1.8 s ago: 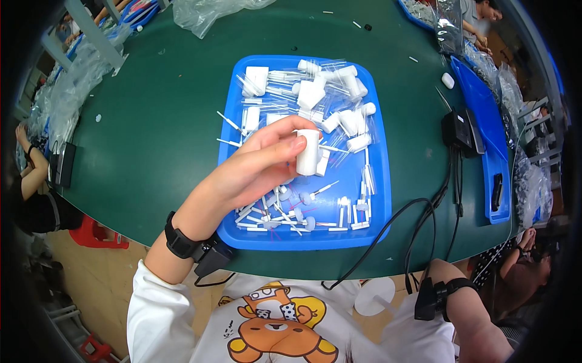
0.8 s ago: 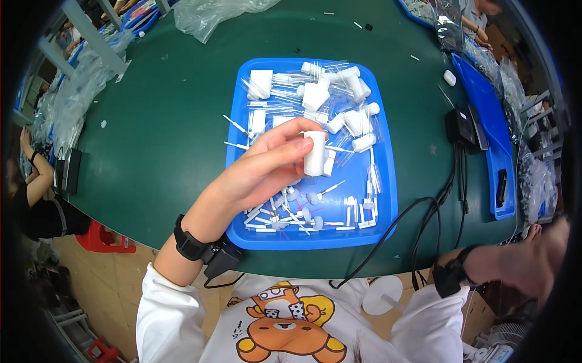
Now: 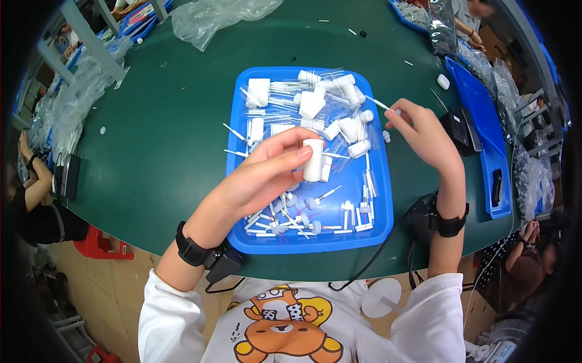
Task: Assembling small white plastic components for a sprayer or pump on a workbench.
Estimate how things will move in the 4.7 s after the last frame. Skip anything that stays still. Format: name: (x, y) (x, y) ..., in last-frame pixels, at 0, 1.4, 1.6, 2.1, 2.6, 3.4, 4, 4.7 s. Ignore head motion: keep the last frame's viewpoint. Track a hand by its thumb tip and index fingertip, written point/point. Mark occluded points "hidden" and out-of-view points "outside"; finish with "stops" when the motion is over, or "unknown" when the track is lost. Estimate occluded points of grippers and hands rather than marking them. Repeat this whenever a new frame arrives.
white cotton roll: (313, 161) (321, 162) (322, 161) (317, 157) (320, 167) (317, 168) (355, 143) (361, 183)
gray disc insert with stem and red wires: (386, 107) (346, 154) (346, 152) (329, 148) (321, 152) (319, 152) (361, 126) (360, 166)
left hand: (306, 147)/(321, 142) (321, 163)/(325, 137) (321, 160)/(323, 137) (312, 154)/(321, 137) (316, 164)/(322, 144) (313, 165)/(313, 145) (307, 150)/(314, 144) (307, 150)/(315, 149)
right hand: (387, 117)/(394, 121) (358, 145)/(336, 141) (354, 150)/(336, 138) (334, 157)/(325, 134) (325, 160)/(320, 140) (326, 167)/(310, 140) (358, 132)/(355, 128) (359, 175)/(360, 164)

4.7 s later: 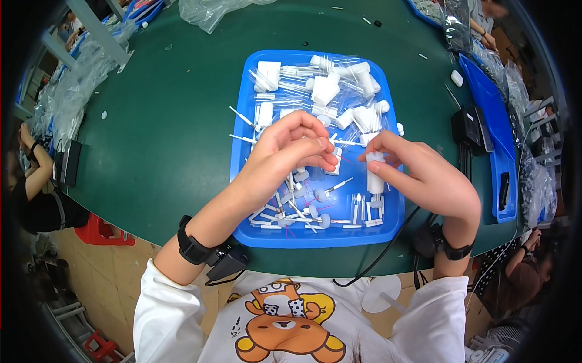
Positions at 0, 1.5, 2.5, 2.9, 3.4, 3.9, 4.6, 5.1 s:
white cotton roll: (376, 177) (361, 160) (343, 151) (333, 150) (330, 154) (329, 159) (323, 169) (314, 167)
gray disc insert with stem and red wires: (375, 158) (376, 158) (350, 139) (339, 132) (335, 131) (335, 139) (329, 147) (318, 149)
clear plastic tube: hidden (333, 166) (331, 168) (329, 163) (328, 159) (327, 164) (320, 172) (314, 169)
left hand: (320, 138)/(328, 138) (344, 180)/(352, 162) (332, 146)/(355, 163) (331, 147)/(352, 156) (318, 132)/(353, 154) (326, 145)/(349, 162) (328, 151)/(359, 161) (308, 134)/(338, 146)
right hand: (373, 168)/(374, 156) (353, 172)/(356, 154) (339, 171)/(327, 115) (354, 160)/(348, 119) (353, 147)/(343, 124) (347, 154)/(346, 139) (342, 159)/(343, 144) (323, 200)/(330, 152)

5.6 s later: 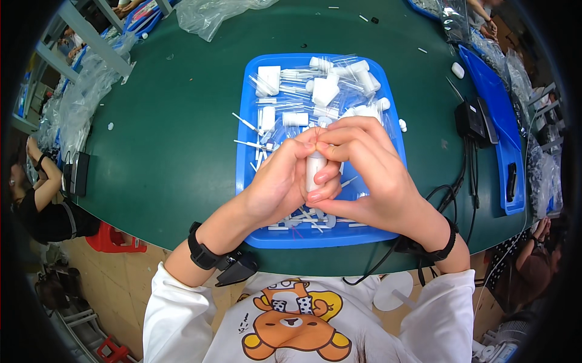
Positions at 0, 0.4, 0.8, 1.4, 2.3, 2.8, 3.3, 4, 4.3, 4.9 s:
white cotton roll: (315, 172) (316, 174) (316, 169) (333, 160) (333, 155) (336, 165) (337, 156) (336, 153) (341, 161) (326, 157)
gray disc insert with stem and red wires: (316, 155) (317, 157) (317, 151) (333, 135) (332, 129) (338, 141) (338, 133) (337, 128) (341, 137) (324, 135)
clear plastic tube: (315, 174) (316, 175) (316, 171) (333, 162) (332, 157) (336, 167) (337, 158) (336, 155) (341, 162) (326, 158)
left hand: (310, 143)/(341, 146) (312, 144)/(337, 148) (308, 137)/(333, 145) (326, 139)/(346, 136) (325, 140)/(350, 139) (325, 150)/(351, 153) (333, 147)/(347, 137) (328, 140)/(346, 121) (333, 146)/(351, 133) (307, 127)/(348, 148)
right hand: (321, 198)/(326, 155) (325, 196)/(335, 166) (327, 192)/(332, 152) (326, 183)/(343, 132) (326, 185)/(341, 121) (329, 182)/(350, 141) (331, 177)/(348, 136) (324, 182)/(343, 120) (327, 179)/(350, 135) (329, 183)/(332, 120)

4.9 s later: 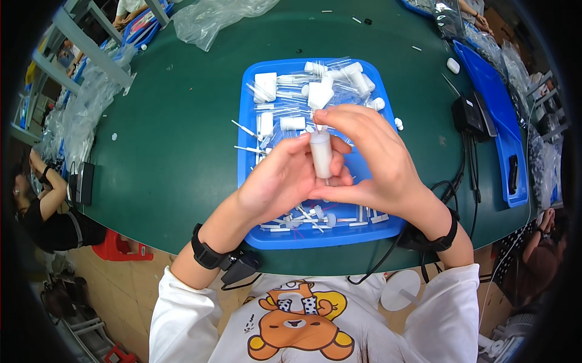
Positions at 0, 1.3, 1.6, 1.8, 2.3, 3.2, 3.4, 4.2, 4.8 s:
white cotton roll: (322, 158) (315, 154) (314, 157) (315, 164) (315, 155) (316, 157) (317, 156) (238, 315) hidden
gray disc insert with stem and red wires: (319, 137) (312, 132) (312, 137) (317, 147) (317, 134) (317, 134) (317, 133) (238, 319) hidden
clear plastic tube: (322, 159) (315, 155) (314, 159) (315, 165) (315, 157) (316, 158) (317, 157) (238, 315) hidden
left hand: (303, 130)/(344, 148) (294, 119)/(332, 137) (296, 122)/(333, 144) (307, 132)/(333, 153) (298, 126)/(334, 138) (296, 126)/(333, 144) (297, 125)/(332, 142) (234, 335)/(256, 307) (198, 298)/(201, 278)
right hand: (327, 183)/(325, 122) (323, 178)/(328, 124) (322, 181)/(326, 133) (325, 186)/(327, 147) (324, 179)/(326, 131) (321, 179)/(329, 132) (323, 181)/(330, 135) (341, 147)/(327, 120) (338, 154)/(326, 141)

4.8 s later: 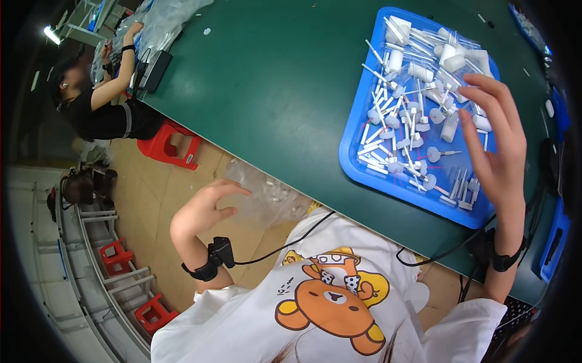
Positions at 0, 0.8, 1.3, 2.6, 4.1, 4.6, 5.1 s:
white cotton roll: (449, 128) (449, 128) (449, 128) (469, 88) (466, 93) (460, 94) (468, 130)
gray disc insert with stem and red wires: hidden hidden hidden (489, 129) (504, 95) (501, 95) (487, 102)
left hand: (237, 216)/(251, 196) (467, 106)/(462, 103) (448, 106)/(447, 101) (469, 94)/(472, 75) (472, 87)/(478, 72) (474, 78)/(477, 75) (479, 109)/(487, 97)
right hand: (468, 114)/(467, 94) (454, 152)/(458, 134) (481, 146)/(479, 128) (497, 137)/(494, 119) (509, 98)/(493, 76) (502, 99)/(490, 78) (481, 107)/(484, 96)

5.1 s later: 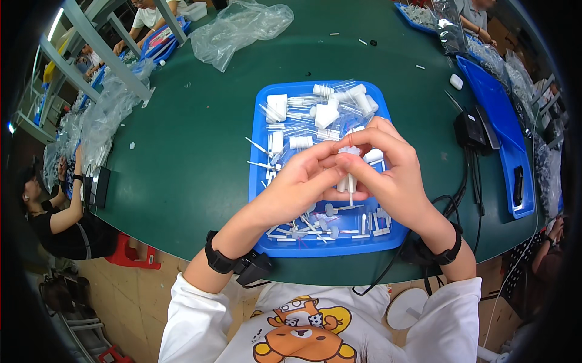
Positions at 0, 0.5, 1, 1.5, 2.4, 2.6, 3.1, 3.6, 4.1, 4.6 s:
white cotton roll: (346, 180) (348, 178) (342, 172) (339, 173) (344, 162) (346, 153) (352, 145) (399, 112) (396, 115) (372, 138)
gray disc insert with stem and red wires: (349, 153) (354, 154) (344, 151) (343, 156) (351, 146) (357, 141) (365, 130) (406, 95) (399, 99) (373, 124)
left hand: (343, 163)/(358, 141) (345, 177)/(358, 151) (338, 168)/(359, 148) (335, 169)/(345, 146) (338, 155)/(346, 155) (334, 150)/(348, 151) (337, 152)/(353, 147) (321, 142)/(328, 138) (317, 141)/(324, 141) (316, 159)/(320, 157)
right hand: (343, 162)/(346, 149) (339, 164)/(355, 151) (351, 154)/(339, 137) (351, 159)/(339, 147) (348, 169)/(340, 142) (353, 159)/(345, 133) (356, 146)/(346, 138) (397, 95)/(382, 102) (389, 103)/(381, 109) (361, 137)/(365, 143)

